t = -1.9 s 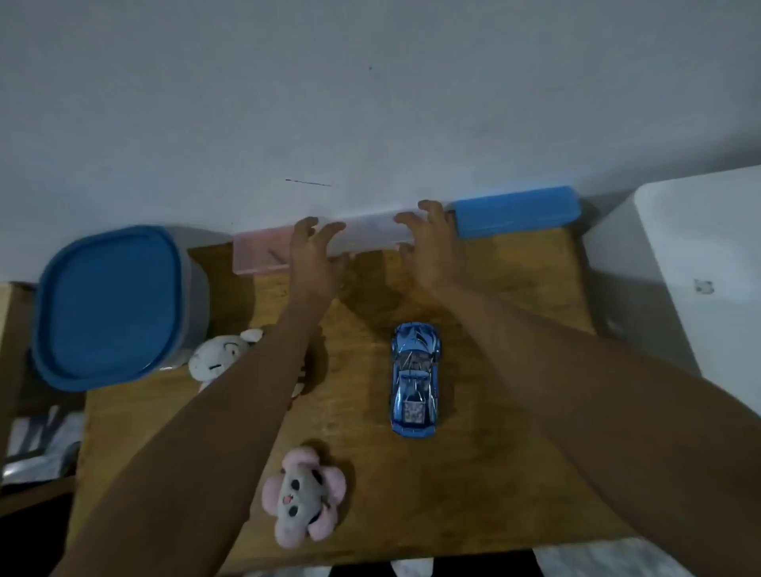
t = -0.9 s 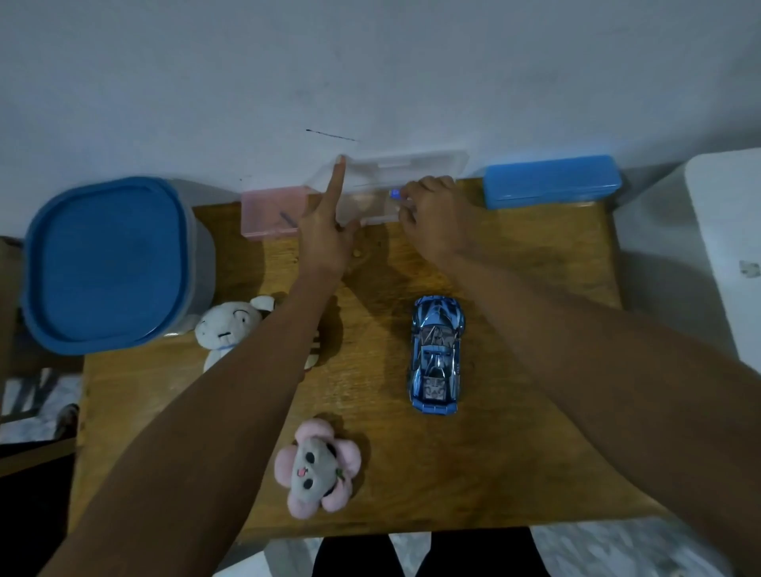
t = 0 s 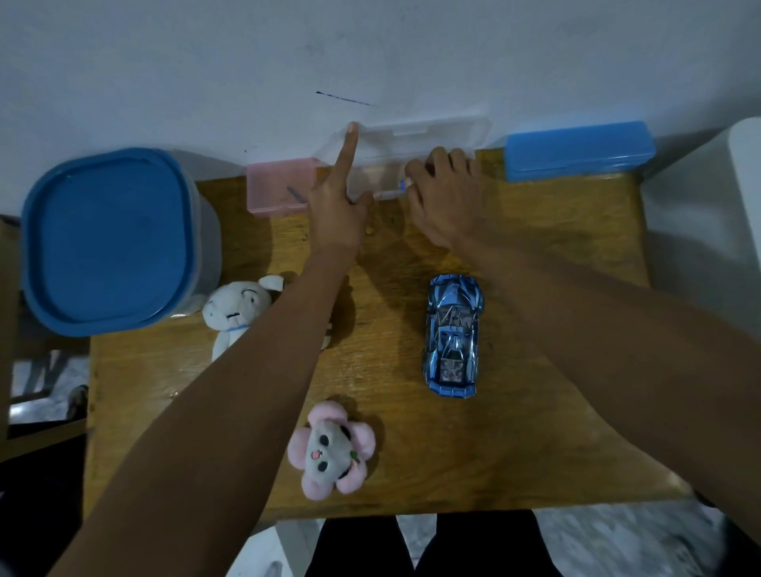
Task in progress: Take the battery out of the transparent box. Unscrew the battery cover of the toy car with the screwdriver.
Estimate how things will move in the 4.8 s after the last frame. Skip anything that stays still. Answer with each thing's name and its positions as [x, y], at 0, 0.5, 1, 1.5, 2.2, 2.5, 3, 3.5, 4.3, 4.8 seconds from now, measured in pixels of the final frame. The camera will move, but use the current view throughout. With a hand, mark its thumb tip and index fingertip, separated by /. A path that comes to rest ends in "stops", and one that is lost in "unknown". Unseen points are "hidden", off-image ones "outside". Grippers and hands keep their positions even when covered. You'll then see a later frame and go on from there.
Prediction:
transparent plastic box: [402, 163] [401, 164] [412, 167] [410, 166] [409, 169] [413, 171] [411, 171] [414, 176] stops
bunch of blue and white batteries: [405, 184] [410, 201] [415, 219] [427, 222] [445, 226] stops
left hand: [366, 197]/[341, 125] [364, 198]/[344, 126] [369, 196]/[345, 126] [366, 197]/[339, 129] [364, 202]/[345, 138] [368, 198]/[364, 158] [372, 196]/[364, 171] [296, 188]/[290, 168] [257, 208]/[251, 175] [251, 211]/[222, 154]
right hand: [412, 184]/[420, 170] [402, 168]/[416, 172] [412, 219]/[417, 205] [414, 228]/[418, 218] [443, 151]/[452, 122] [442, 179]/[445, 168] [444, 185]/[442, 177] [349, 176]/[350, 161] [291, 196]/[289, 181] [293, 152]/[297, 142]

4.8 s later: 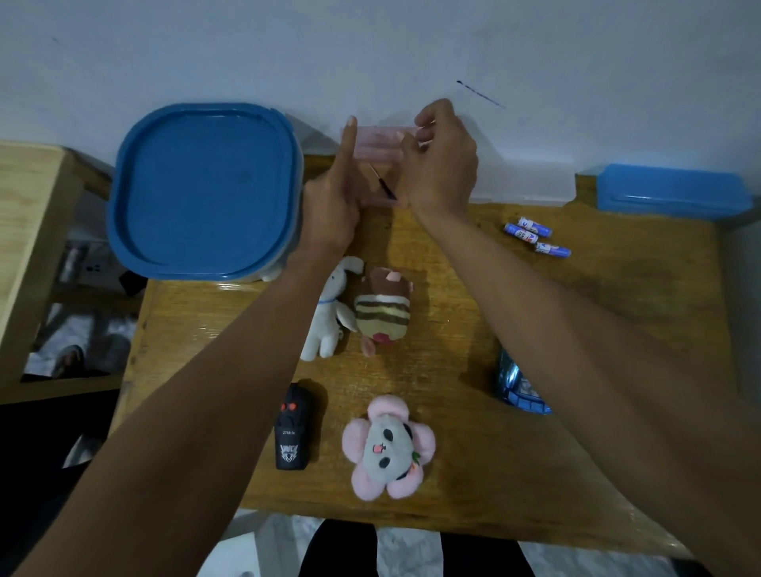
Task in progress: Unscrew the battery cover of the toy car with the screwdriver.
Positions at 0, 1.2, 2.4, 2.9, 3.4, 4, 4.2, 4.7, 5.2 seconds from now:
small black screwdriver: [384, 184] [396, 143] [426, 170] [602, 254] [654, 319] [674, 301] [667, 305] [687, 301] [707, 293]
blue toy car: [516, 381] [516, 381] [516, 381] [516, 381] [539, 344] [568, 343] [569, 361] [586, 367] [587, 354]
left hand: [347, 188]/[336, 126] [346, 189]/[334, 121] [388, 195]/[398, 177] [556, 332]/[554, 282] [577, 355]/[566, 290] [563, 312]/[607, 278] [572, 354]/[605, 295] [589, 368]/[634, 317] [586, 360]/[606, 301]
right hand: [410, 137]/[417, 128] [407, 156]/[405, 140] [443, 180]/[431, 173] [623, 272]/[614, 261] [688, 345]/[682, 333] [714, 312]/[740, 301] [696, 317]/[736, 311] [719, 320]/[756, 296] [733, 311]/outside

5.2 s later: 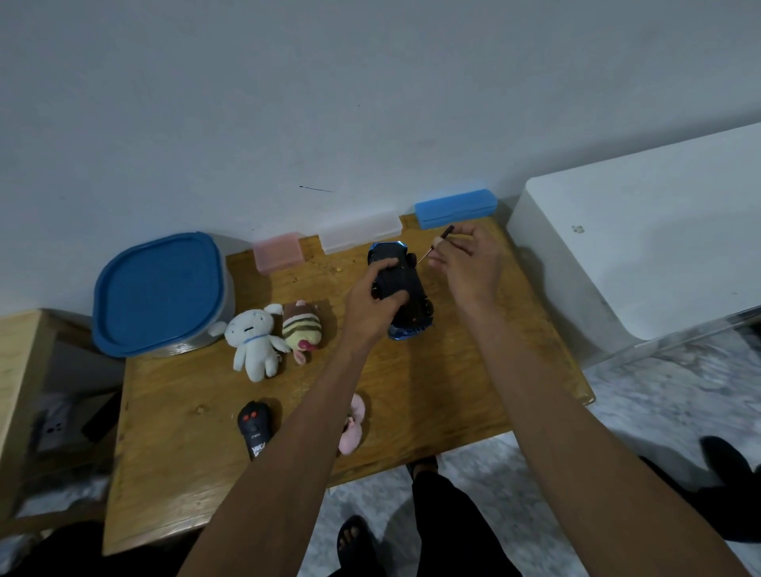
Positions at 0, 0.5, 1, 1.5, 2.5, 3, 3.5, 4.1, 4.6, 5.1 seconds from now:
small black screwdriver: [439, 240] [422, 244] [419, 246] [417, 243] [409, 239] [409, 239] [402, 239] [396, 237] [399, 233] [402, 240]
left hand: [404, 295]/[398, 261] [414, 307]/[396, 263] [410, 307]/[391, 267] [408, 304]/[388, 264] [413, 305]/[389, 265] [418, 307]/[393, 270] stops
right hand: [438, 240]/[448, 232] [425, 244]/[434, 235] [422, 247]/[429, 237] [422, 243]/[429, 234] [408, 240]/[413, 227] [411, 239]/[414, 222] [404, 238]/[410, 223] [398, 236]/[403, 217] [407, 234]/[406, 210] [404, 239]/[407, 224]

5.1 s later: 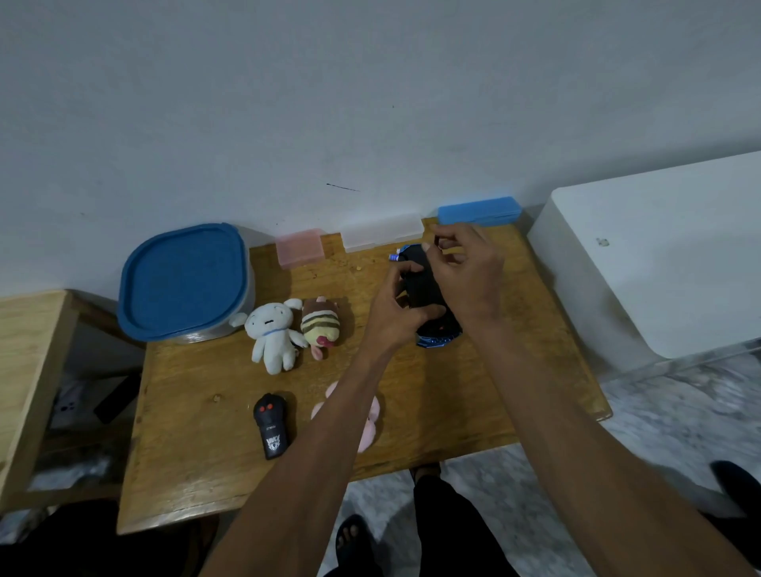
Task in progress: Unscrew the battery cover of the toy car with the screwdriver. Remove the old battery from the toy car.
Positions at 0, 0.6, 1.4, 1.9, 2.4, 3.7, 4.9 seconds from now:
small black screwdriver: [436, 243] [450, 241] [470, 326] [468, 354] stops
blue toy car: [427, 295] [425, 293] [429, 309] [421, 314] [410, 315] [410, 307] [404, 288]
black battery cover: [424, 290] [426, 291] [431, 309] [421, 312] [409, 313] [439, 362] [439, 362]
bunch of blue and white batteries: hidden hidden hidden hidden hidden [410, 306] [405, 287]
left hand: [445, 309]/[421, 271] [442, 313]/[420, 275] [442, 330]/[426, 293] [433, 332]/[416, 297] [420, 336]/[405, 301] [422, 331]/[403, 284] [423, 322]/[399, 269]
right hand: [433, 242]/[438, 228] [448, 243]/[458, 222] [474, 331]/[470, 322] [452, 286]/[450, 279] [416, 301]/[416, 290] [444, 296]/[445, 296] [409, 266]/[417, 267]

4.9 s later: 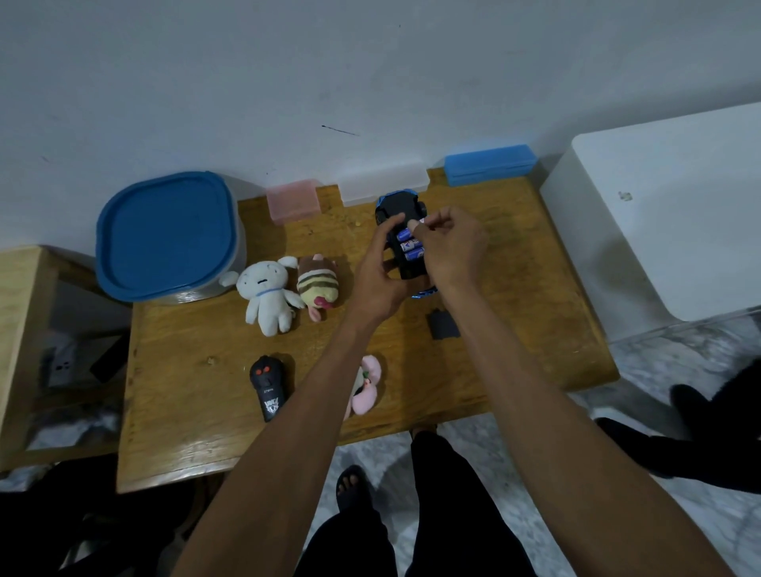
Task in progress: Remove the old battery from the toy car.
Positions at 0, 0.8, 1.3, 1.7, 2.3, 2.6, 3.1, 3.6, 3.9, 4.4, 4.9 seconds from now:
blue toy car: [409, 245] [409, 236] [417, 240] [421, 235] [416, 237] [409, 233] [407, 234] [409, 237] [413, 244] [409, 275] [395, 266]
bunch of blue and white batteries: [410, 244] hidden hidden [424, 240] [459, 239] [450, 243] [456, 241] [444, 235] [475, 221] [485, 232] [508, 214]
left hand: [430, 282]/[404, 223] [427, 278]/[406, 213] [433, 281]/[412, 217] [428, 278]/[410, 211] [422, 283]/[401, 217] [422, 277]/[399, 211] [421, 277]/[396, 212] [426, 279]/[400, 213] [422, 285]/[398, 220] [413, 315]/[398, 250] [424, 258]/[392, 222]
right hand: [415, 220]/[425, 221] [403, 233]/[404, 224] [408, 235]/[409, 233] [413, 232]/[413, 226] [434, 219]/[445, 245] [426, 234]/[434, 235] [423, 236]/[430, 241] [419, 223]/[428, 219] [463, 205]/[442, 206] [469, 219]/[460, 218] [495, 195]/[491, 205]

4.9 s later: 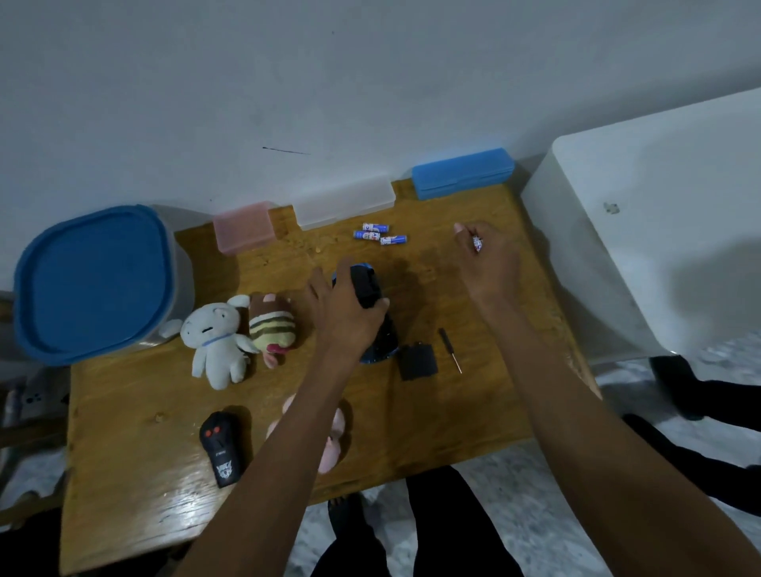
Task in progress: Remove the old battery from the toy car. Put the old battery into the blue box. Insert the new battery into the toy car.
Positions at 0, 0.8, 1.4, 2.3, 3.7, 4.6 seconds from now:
bunch of blue and white batteries: [379, 234] [379, 234] [379, 234] [379, 234] [379, 234] [363, 235]
bunch of blue and white batteries: [477, 243] [486, 188] [488, 148] hidden hidden hidden
left hand: [385, 297]/[348, 256] [438, 193]/[430, 168] [433, 199]/[421, 154] [433, 196]/[420, 151] [435, 195]/[430, 175] [366, 294]/[345, 259]
right hand: [461, 223]/[459, 232] [469, 180]/[473, 163] [470, 137]/[483, 144] [449, 161]/[459, 170] [478, 175]/[488, 163] [361, 245]/[365, 224]

